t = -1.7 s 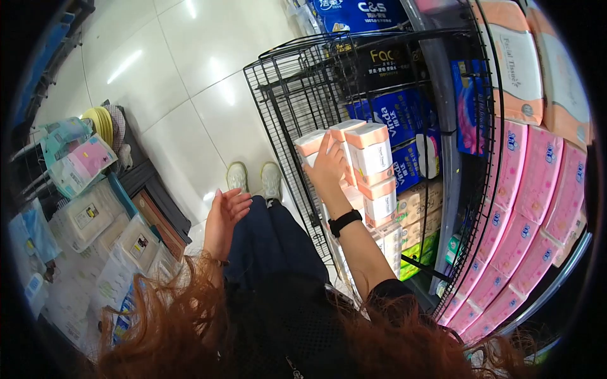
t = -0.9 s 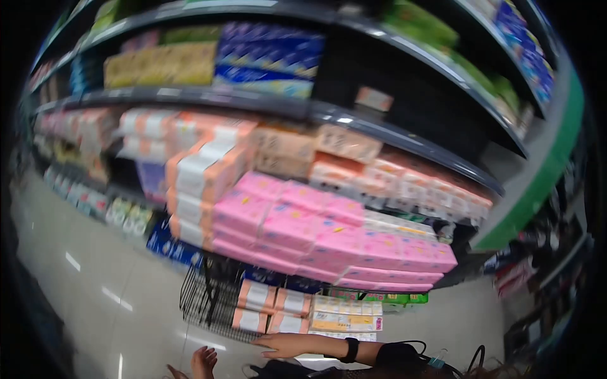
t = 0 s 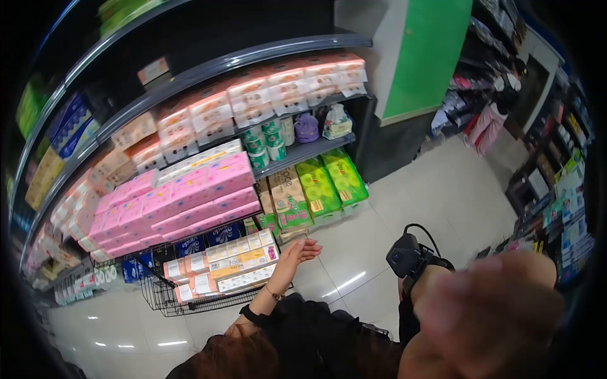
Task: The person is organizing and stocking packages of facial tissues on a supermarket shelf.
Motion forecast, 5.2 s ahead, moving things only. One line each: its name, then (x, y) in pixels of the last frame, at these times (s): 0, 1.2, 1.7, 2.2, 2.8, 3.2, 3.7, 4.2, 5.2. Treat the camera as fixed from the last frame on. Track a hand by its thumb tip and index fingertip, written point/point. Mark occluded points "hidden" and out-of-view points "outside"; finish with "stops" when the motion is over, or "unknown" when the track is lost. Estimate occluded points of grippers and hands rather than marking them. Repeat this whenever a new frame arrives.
peach and white facial tissue pack: (154, 71) (154, 71) (141, 80) (143, 82) (149, 76) (146, 75) (147, 154) (288, 343) (154, 332)
left hand: (303, 244)/(317, 246) (199, 177)/(197, 173) (208, 176)/(204, 174) (204, 182)/(204, 179) (206, 179)/(204, 177) (201, 196)/(195, 193) (274, 297)/(268, 296) (311, 370)/(307, 363) (168, 342)/(178, 335)
right hand: (425, 347)/(426, 344) (187, 58)/(181, 58) (156, 79)/(148, 73) (156, 79)/(147, 65) (155, 77)/(149, 65) (147, 69)/(137, 58) (192, 142)/(152, 126) (303, 321)/(270, 319) (185, 327)/(164, 318)

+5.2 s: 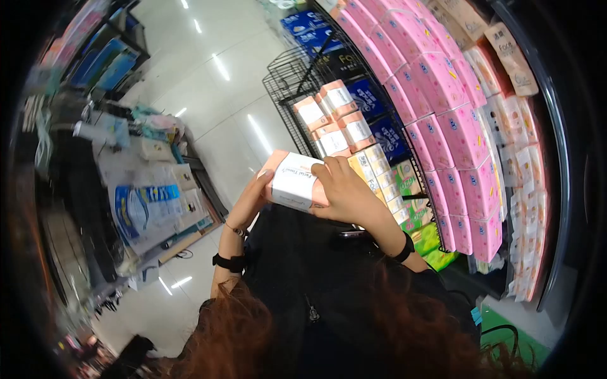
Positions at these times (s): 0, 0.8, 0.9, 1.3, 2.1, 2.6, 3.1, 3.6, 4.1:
peach and white facial tissue pack: (296, 181) (312, 89) (318, 90) (316, 92) (321, 93) (324, 94) stops
left hand: (268, 171)/(281, 168) (294, 96)/(294, 94) (298, 96)/(299, 94) (300, 95)/(299, 94) (304, 98)/(303, 101) (314, 147)/(316, 151) (320, 140)/(325, 146) (306, 134)/(307, 145) (310, 105)/(319, 110)
right hand: (316, 207)/(315, 167) (315, 150)/(331, 146) (318, 150)/(334, 149) (321, 150)/(334, 152) (321, 150)/(332, 153) (318, 162)/(330, 164) (323, 181)/(333, 185) stops

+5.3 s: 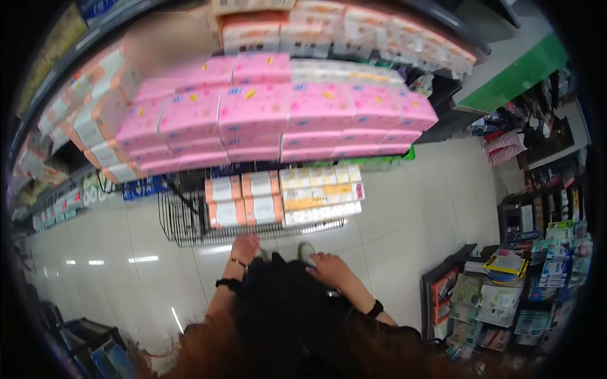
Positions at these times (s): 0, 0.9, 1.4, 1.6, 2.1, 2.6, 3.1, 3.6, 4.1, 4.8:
left hand: (258, 263)/(255, 253) (369, 209)/(369, 208) (400, 195)/(396, 191) (398, 173)/(393, 168) (369, 146)/(367, 143) (408, 152)/(402, 148) (421, 161)/(414, 159) (410, 122)/(410, 116) (390, 154)/(383, 148) (353, 214)/(344, 225)
right hand: (307, 285)/(314, 274) (405, 289)/(409, 280) (408, 280)/(412, 272) (407, 263)/(411, 255) (400, 235)/(401, 227) (435, 212)/(433, 204) (434, 201)/(431, 193) (423, 179)/(419, 172) (408, 175)/(399, 168) (398, 178)/(388, 175)

